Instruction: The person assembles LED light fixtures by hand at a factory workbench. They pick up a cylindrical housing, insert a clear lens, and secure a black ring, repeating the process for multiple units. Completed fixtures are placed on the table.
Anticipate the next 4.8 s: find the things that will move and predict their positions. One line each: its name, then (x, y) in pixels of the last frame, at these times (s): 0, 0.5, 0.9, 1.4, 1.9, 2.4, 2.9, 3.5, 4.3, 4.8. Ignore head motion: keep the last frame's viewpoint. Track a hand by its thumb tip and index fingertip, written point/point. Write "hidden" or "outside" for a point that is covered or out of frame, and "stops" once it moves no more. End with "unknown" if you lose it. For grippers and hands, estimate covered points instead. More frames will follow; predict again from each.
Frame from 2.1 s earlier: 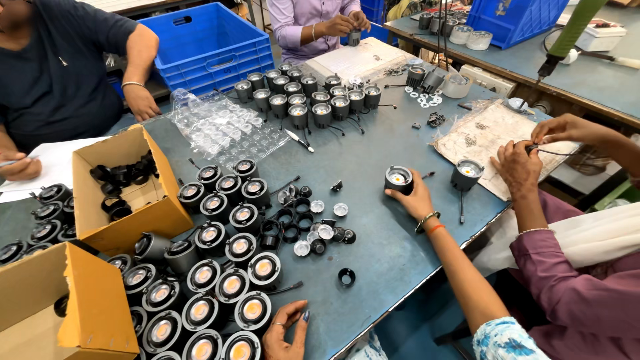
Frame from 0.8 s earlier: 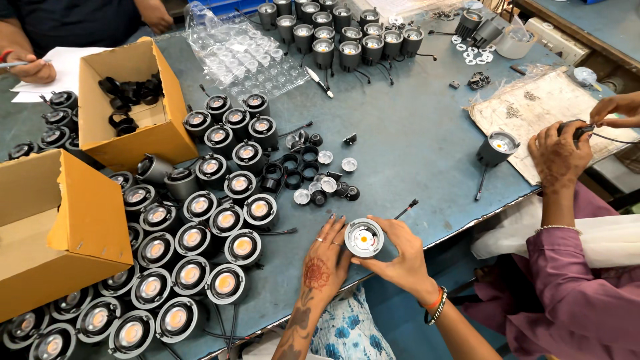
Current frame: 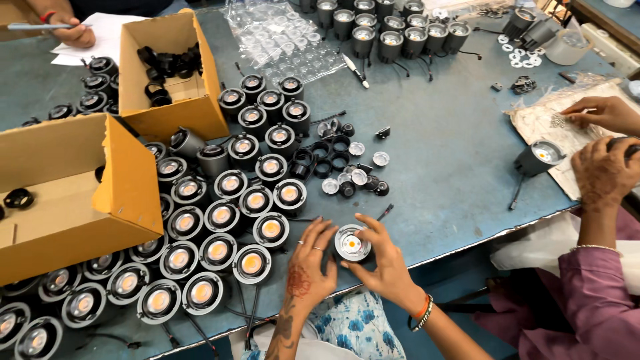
dark cylindrical LED housing with cable: (353, 244) (349, 244) (340, 237) (340, 238) (339, 238) (337, 242) stops
small clear lens with black base: (346, 189) (346, 189) (347, 190) (342, 202) (350, 208) (343, 237) (341, 239) stops
left hand: (328, 257)/(332, 227) (345, 271)/(334, 225) (339, 262)/(325, 224) stops
right hand: (344, 265)/(354, 232) (343, 275)/(352, 242) (353, 201)/(343, 182) (344, 216)/(336, 201) (349, 219)/(344, 211) (346, 249)/(326, 232) (343, 251)/(327, 238) (341, 252)/(328, 239) (336, 251)/(325, 235) (333, 251)/(320, 232)

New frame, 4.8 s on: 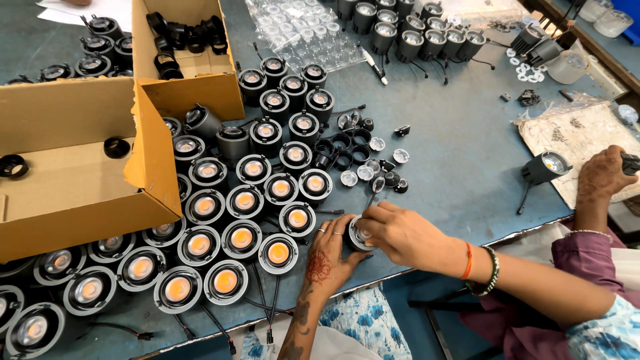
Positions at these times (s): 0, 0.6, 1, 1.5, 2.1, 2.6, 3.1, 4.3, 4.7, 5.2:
black plastic retaining ring: (322, 161) (322, 161) (322, 161) (322, 161) (366, 178) (405, 221) (386, 230) (368, 235) stops
left hand: (363, 256)/(353, 216) (373, 261)/(354, 220) stops
right hand: (369, 244)/(357, 225) (371, 248)/(358, 228) (370, 249)/(362, 226) (357, 178)/(355, 169) (380, 180)/(381, 179) (416, 209)/(414, 204) (398, 250)/(384, 219) (376, 251)/(365, 227) (382, 256)/(362, 232) (371, 251)/(379, 225)

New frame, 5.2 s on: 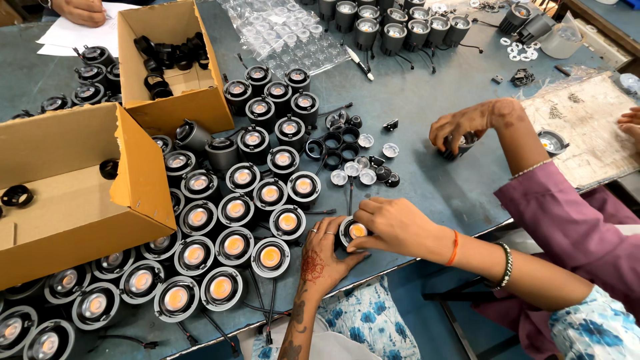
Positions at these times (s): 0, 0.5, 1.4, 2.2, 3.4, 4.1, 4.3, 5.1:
right hand: (360, 249)/(368, 221) (366, 255)/(346, 223) (360, 246)/(362, 220) (360, 252)/(366, 221) (369, 257)/(349, 224) (365, 253)/(353, 223) (359, 249)/(357, 226) (352, 250)/(363, 233)

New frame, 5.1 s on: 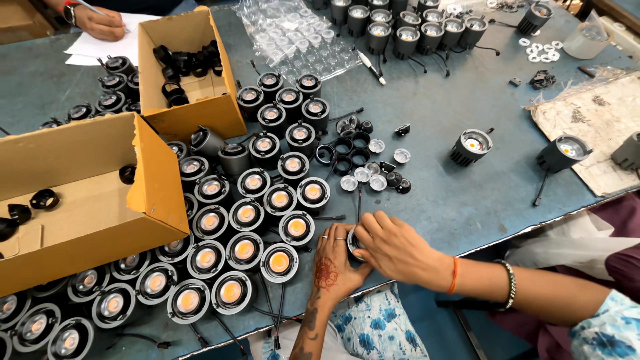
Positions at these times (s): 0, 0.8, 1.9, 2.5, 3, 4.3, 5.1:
dark cylindrical LED housing with cable: (360, 243) (358, 250) (361, 248) (362, 249) (361, 244) (338, 95) (338, 95)
small clear lens with black base: hidden hidden (365, 248) (364, 245) (362, 243) (338, 88) (338, 88)
black plastic retaining ring: (360, 241) (358, 249) (362, 247) (362, 247) (362, 244) (338, 88) (338, 88)
left hand: (371, 257)/(354, 230) (371, 260)/(349, 226) (370, 269)/(357, 234) (370, 263)/(357, 227) (368, 265)/(347, 214) (358, 249)/(354, 227) (354, 262)/(349, 238)
right hand: (356, 254)/(368, 237) (360, 262)/(367, 239) (368, 265)/(372, 237) (362, 262)/(370, 240) (369, 272)/(346, 234) (402, 121)/(405, 94) (447, 166)/(460, 134)

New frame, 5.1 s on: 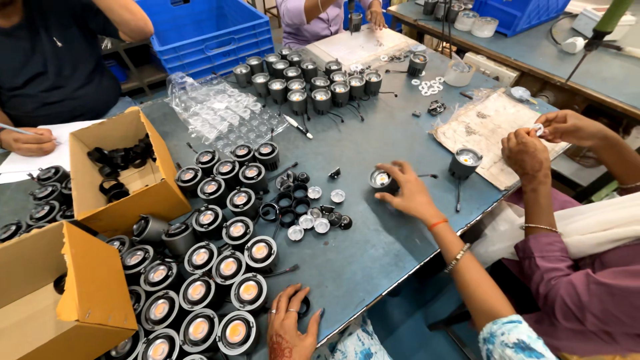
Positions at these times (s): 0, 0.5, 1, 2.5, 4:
dark cylindrical LED housing with cable: (383, 181) (392, 202) (346, 274) (340, 273) (335, 280)
small clear lens with black base: (338, 196) (338, 196) (338, 196) (343, 199) (338, 277)
left hand: (317, 313)/(306, 289) (310, 310)/(301, 286) (309, 308)/(292, 292) (300, 290)/(304, 278) (345, 297)/(321, 267)
right hand: (378, 197)/(381, 167) (382, 214)/(400, 187) (342, 296)/(349, 258) (341, 202)/(332, 197) (346, 283)/(323, 287)

